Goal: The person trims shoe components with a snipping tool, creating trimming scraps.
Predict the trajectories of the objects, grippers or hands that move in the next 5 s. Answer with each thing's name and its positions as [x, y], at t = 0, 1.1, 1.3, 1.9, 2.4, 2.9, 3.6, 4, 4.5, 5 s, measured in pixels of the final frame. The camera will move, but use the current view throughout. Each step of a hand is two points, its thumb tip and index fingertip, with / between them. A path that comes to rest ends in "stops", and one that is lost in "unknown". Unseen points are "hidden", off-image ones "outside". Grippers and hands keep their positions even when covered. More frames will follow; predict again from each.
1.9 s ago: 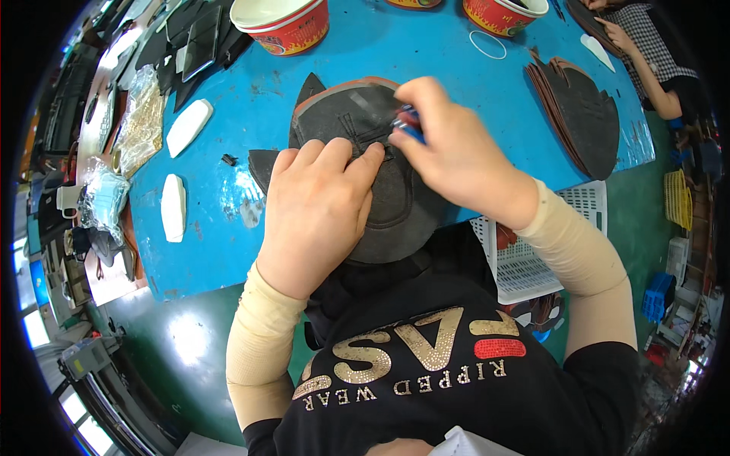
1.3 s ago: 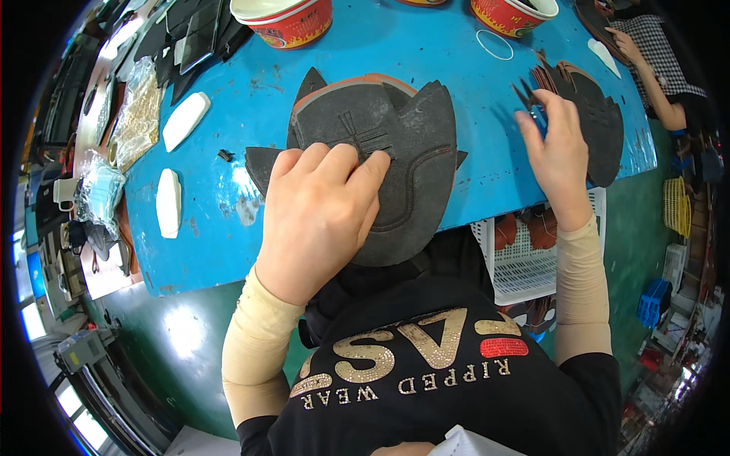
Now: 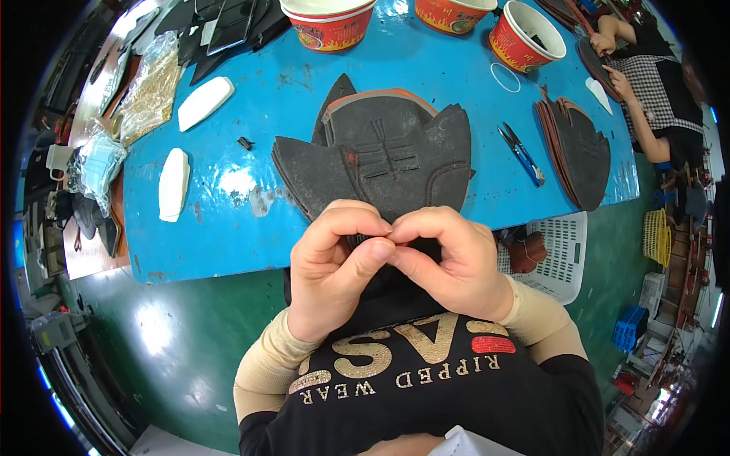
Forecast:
blue-handled thread snips: [521, 154] [521, 154] [521, 154] [521, 154] [521, 154] [516, 150] [459, 185] [452, 183] [446, 184] [427, 129]
left hand: [388, 251]/[381, 227] [353, 220]/[369, 206] [353, 211]/[376, 191] [379, 180]/[394, 154] [377, 176]/[390, 152] [386, 173]/[401, 150] stops
right hand: [388, 258]/[395, 236] [443, 153]/[439, 137] [433, 160]/[420, 147] [430, 159]/[421, 145] [456, 155]/[443, 133] [514, 164]/[522, 139] [457, 158]/[442, 184] [447, 159]/[437, 186] [433, 165]/[429, 187] [419, 149]/[436, 109]

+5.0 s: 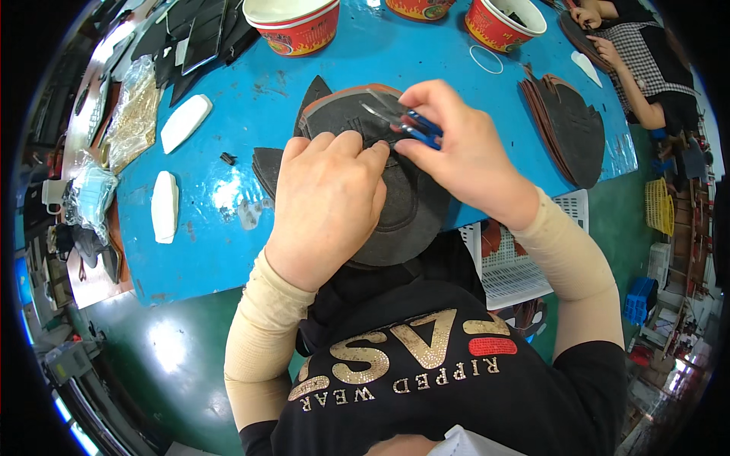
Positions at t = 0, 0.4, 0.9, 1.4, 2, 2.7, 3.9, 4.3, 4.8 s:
blue-handled thread snips: [406, 122] [458, 105] [523, 130] [509, 143] [514, 230] [514, 155] stops
left hand: [367, 173]/[382, 150] [361, 176]/[376, 151] [363, 175]/[378, 148] [361, 165]/[373, 144] [347, 226]/[361, 199] [355, 259]/[354, 229] [381, 265]/[366, 256] [375, 270]/[355, 246] [325, 219]/[327, 202]
right hand: [401, 144]/[413, 101] [446, 112]/[456, 87] [511, 134]/[527, 123] [498, 151]/[509, 135] [503, 238]/[509, 226] [476, 165]/[481, 154] [372, 257]/[374, 242] [382, 258]/[397, 227] [378, 149]/[385, 130]

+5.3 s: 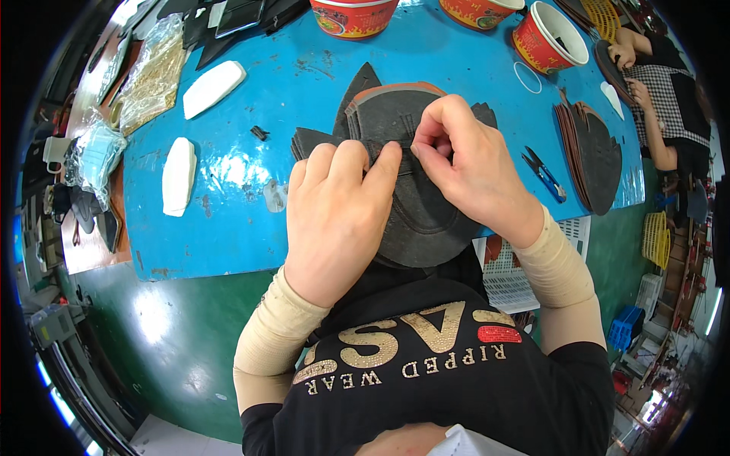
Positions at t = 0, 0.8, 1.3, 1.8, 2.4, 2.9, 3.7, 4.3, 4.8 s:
blue-handled thread snips: [544, 174] [536, 161] [554, 170] [455, 181] [449, 185] [442, 181] [410, 118] [537, 131] [535, 134]
right hand: [421, 145]/[429, 128] [538, 160]/[545, 145] [548, 177]/[550, 162] [457, 165]/[449, 186] [454, 173]/[449, 194] [447, 175]/[439, 190] [409, 137]/[413, 99] [532, 139]/[543, 130] [536, 140]/[543, 127]

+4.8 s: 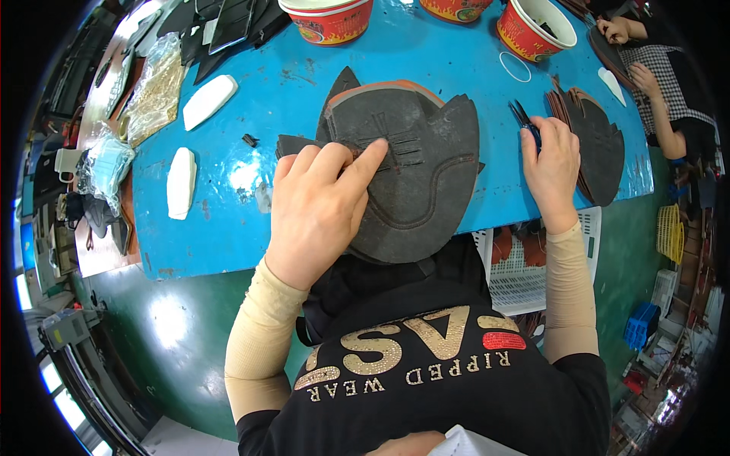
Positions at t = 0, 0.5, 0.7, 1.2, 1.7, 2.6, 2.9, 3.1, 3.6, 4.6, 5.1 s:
blue-handled thread snips: [527, 124] [527, 134] [527, 134] [527, 134] [527, 134] [527, 134] [527, 134] [527, 134] [518, 159] [420, 185] [414, 183]
bunch of small dark leather strips: hidden hidden hidden [373, 240] [355, 251] hidden hidden hidden hidden hidden hidden
left hand: [354, 182]/[378, 148] [353, 175]/[367, 148] [351, 173]/[362, 149] [385, 250]/[395, 209] [375, 256]/[369, 230] [370, 189]/[375, 160] stops
right hand: [529, 131]/[535, 116] [417, 158]/[395, 140] [413, 157]/[395, 138] [391, 251]/[396, 239] [395, 252]/[402, 228] [397, 154]/[399, 139] [418, 146]/[423, 131] [533, 134]/[540, 117] [526, 156]/[509, 149] [428, 176]/[421, 208] [419, 182]/[425, 209]

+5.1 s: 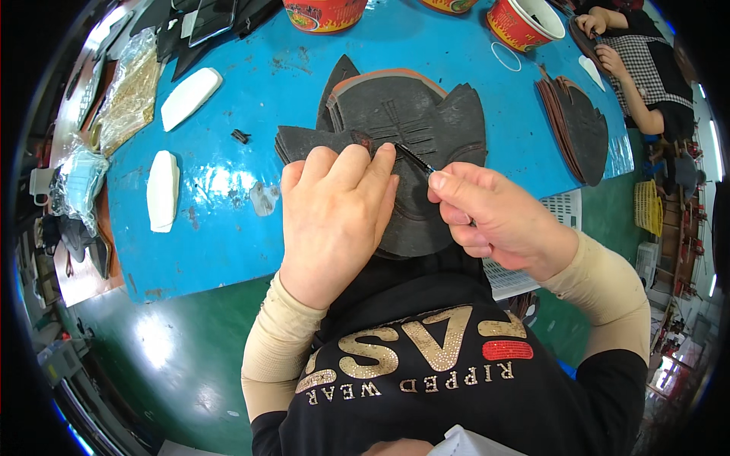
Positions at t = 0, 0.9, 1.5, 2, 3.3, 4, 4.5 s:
blue-handled thread snips: [429, 172] [367, 131] [520, 99] [510, 109] stops
left hand: [382, 184]/[389, 150] [375, 183]/[378, 150] [374, 181]/[379, 146] [368, 186]/[370, 154] [360, 165]/[367, 141] [343, 171]/[356, 140] [399, 177]/[411, 155]
right hand: [431, 171]/[436, 199] [394, 135]/[395, 115] [520, 109]/[528, 93] [531, 127]/[525, 95] [422, 146]/[401, 137] [439, 133]/[416, 113] [539, 153]/[536, 133]

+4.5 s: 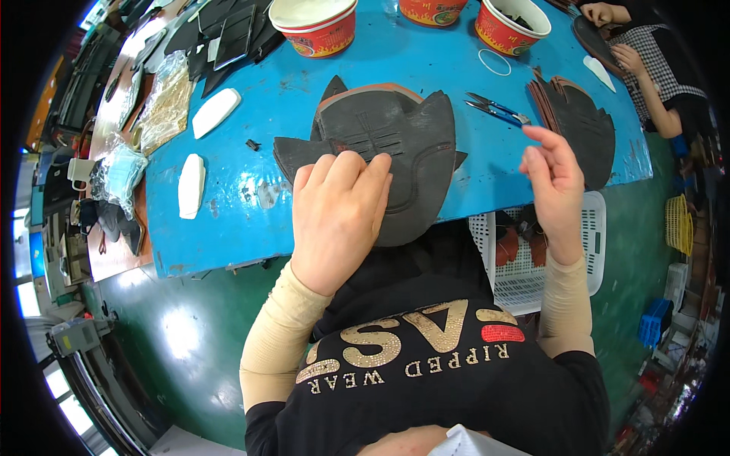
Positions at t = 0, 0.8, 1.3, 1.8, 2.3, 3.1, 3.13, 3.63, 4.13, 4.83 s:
left hand: [379, 179]/[387, 159] [383, 203]/[388, 181] [378, 244]/[393, 226] [363, 250]/[375, 231] [365, 254]/[375, 233] [332, 260]/[334, 243] stops
right hand: [527, 154]/[524, 134] [519, 220]/[516, 204] [505, 211]/[483, 194] [524, 148]/[511, 127] [443, 78]/[446, 73] [440, 57]/[444, 53] [440, 59]/[443, 55] [401, 34]/[405, 32] [379, 20]/[383, 18] [528, 277]/[532, 267]

